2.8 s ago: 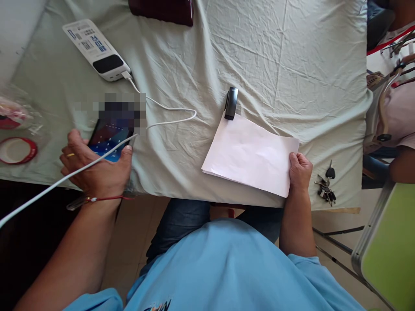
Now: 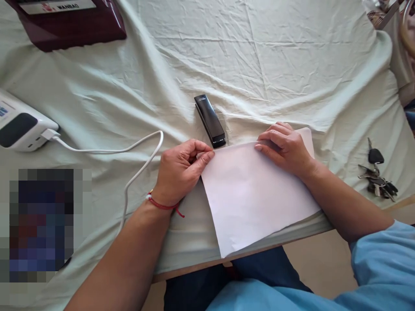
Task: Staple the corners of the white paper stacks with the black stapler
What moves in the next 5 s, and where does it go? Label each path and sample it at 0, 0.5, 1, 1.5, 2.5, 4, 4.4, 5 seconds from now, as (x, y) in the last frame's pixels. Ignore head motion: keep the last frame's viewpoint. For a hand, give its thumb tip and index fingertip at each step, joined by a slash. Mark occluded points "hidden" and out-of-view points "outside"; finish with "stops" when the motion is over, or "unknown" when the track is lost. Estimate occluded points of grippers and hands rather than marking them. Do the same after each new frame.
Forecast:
left hand: (215, 155)/(211, 156) (221, 161)/(208, 162) (218, 159)/(203, 166) (212, 152)/(202, 164) (208, 154)/(207, 160) (205, 156)/(202, 160) (213, 150)/(214, 143) (207, 153)/(216, 151)
right hand: (255, 145)/(258, 146) (259, 141)/(262, 140) (256, 146)/(255, 138) (259, 147)/(256, 145) (256, 145)/(251, 142) (242, 173)/(229, 163) (239, 176)/(226, 165) (249, 151)/(244, 146)

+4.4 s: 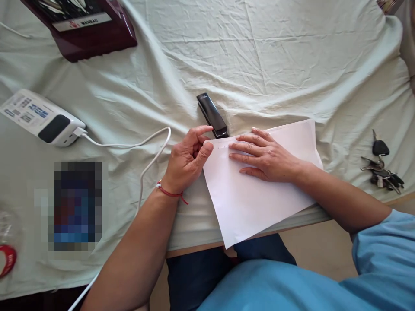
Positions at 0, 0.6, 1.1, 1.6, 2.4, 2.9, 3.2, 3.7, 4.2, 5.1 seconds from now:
white paper stack: (262, 181) (261, 182) (260, 178) (261, 177) (262, 175) (262, 169) (264, 164) (264, 150) (264, 141) (279, 146)
left hand: (214, 144)/(216, 138) (210, 147)/(218, 145) (208, 147)/(216, 148) (210, 147)/(216, 148) (207, 145)/(212, 146) (203, 143)/(205, 142) (212, 149)/(205, 136) (220, 151)/(206, 153) (215, 147)/(199, 162) (206, 143)/(201, 139)
right hand: (240, 169)/(227, 158) (249, 145)/(245, 141) (253, 137)/(250, 142) (255, 135)/(250, 139) (291, 120)/(300, 101) (297, 133)/(298, 136) (301, 129)/(306, 133) (304, 124)/(308, 129) (304, 119)/(308, 124) (306, 141)/(318, 134)

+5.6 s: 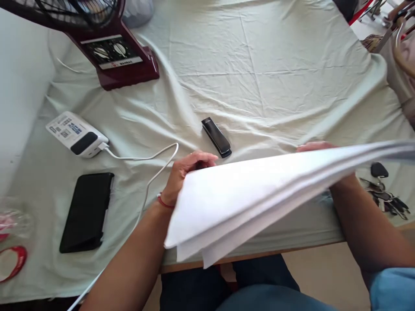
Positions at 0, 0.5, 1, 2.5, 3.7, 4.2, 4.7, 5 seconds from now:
white paper stack: (269, 186) (266, 135) (261, 136) (270, 128) (262, 136) (262, 136) (259, 130) (260, 131)
left hand: (215, 174)/(215, 165) (219, 164)/(217, 159) (220, 165)/(210, 177) (217, 163)/(216, 149) (219, 168)/(220, 168) (218, 163)/(214, 163) (217, 164)/(210, 145) (215, 157)/(210, 164)
right hand: (305, 162)/(303, 156) (293, 158)/(298, 151) (292, 149)/(293, 148) (295, 145)/(298, 145) (296, 148)/(295, 147) (298, 149)/(295, 146) (305, 141)/(303, 140) (307, 140)/(304, 140)

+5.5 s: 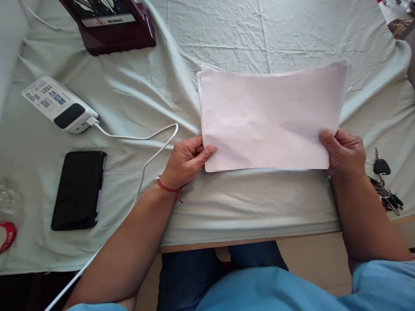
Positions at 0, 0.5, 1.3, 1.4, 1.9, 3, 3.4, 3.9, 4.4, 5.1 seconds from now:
white paper stack: (269, 119) (267, 130) (269, 180) (269, 179) (270, 164) (272, 158) (268, 158) (267, 159) (271, 164) (279, 169)
left hand: (223, 149)/(218, 152) (212, 142)/(214, 133) (224, 157)/(228, 153) (224, 157)/(228, 150) (224, 156)/(216, 134) (218, 146)/(215, 133) (212, 138)/(218, 152) (211, 137)/(212, 152) (213, 137)/(211, 146) (216, 144)/(214, 139)
right hand: (320, 132)/(316, 134) (322, 138)/(318, 139) (313, 152)/(307, 155) (307, 151)/(303, 153) (317, 140)/(319, 133) (319, 140)/(317, 141) (315, 144)/(313, 143) (309, 143)/(311, 145) (311, 143)/(312, 148) (316, 137)/(321, 144)

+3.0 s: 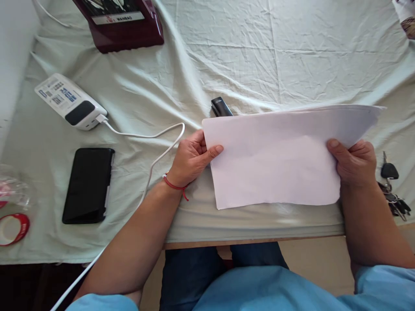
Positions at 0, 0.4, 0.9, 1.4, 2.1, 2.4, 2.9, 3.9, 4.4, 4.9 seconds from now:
white paper stack: (278, 159) (274, 159) (272, 160) (276, 165) (284, 170) (288, 167) (289, 166) (292, 169) (293, 173) (294, 177)
black stapler: (221, 108) (221, 108) (221, 108) (221, 108) (221, 108) (221, 108) (225, 117) (225, 116) (224, 116) (221, 129)
left hand: (225, 146)/(220, 133) (219, 138)/(223, 152) (217, 137)/(217, 151) (219, 137)/(216, 145) (221, 144)/(220, 138) (223, 147)/(228, 127) (225, 144)/(231, 143) (213, 140)/(213, 115) (232, 136)/(240, 116) (195, 134)/(200, 135)
right hand: (326, 142)/(324, 143) (322, 146)/(319, 145) (315, 144)/(317, 146) (317, 145)/(318, 150) (323, 139)/(327, 146) (321, 137)/(329, 143) (320, 138)/(330, 143) (325, 140)/(332, 142) (320, 139)/(327, 142) (314, 139)/(315, 144)

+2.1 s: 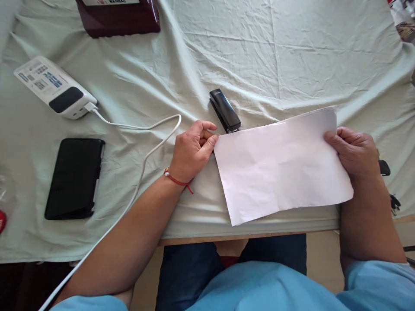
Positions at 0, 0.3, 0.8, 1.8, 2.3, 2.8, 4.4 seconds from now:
white paper stack: (282, 166) (285, 163) (286, 162) (290, 165) (290, 170) (291, 174) (285, 167)
black stapler: (224, 111) (224, 111) (224, 108) (223, 110) (223, 110) (219, 123) (220, 122)
left hand: (219, 138)/(217, 133) (220, 142)/(226, 121) (223, 139)/(229, 138) (210, 135)/(211, 108) (230, 131)/(238, 111) (192, 126)/(197, 128) (207, 144)/(220, 131)
right hand: (321, 135)/(324, 143) (318, 133)/(325, 140) (318, 134)/(326, 140) (322, 136)/(328, 139) (317, 136)/(323, 139) (312, 136)/(312, 141) (313, 143)/(314, 141)

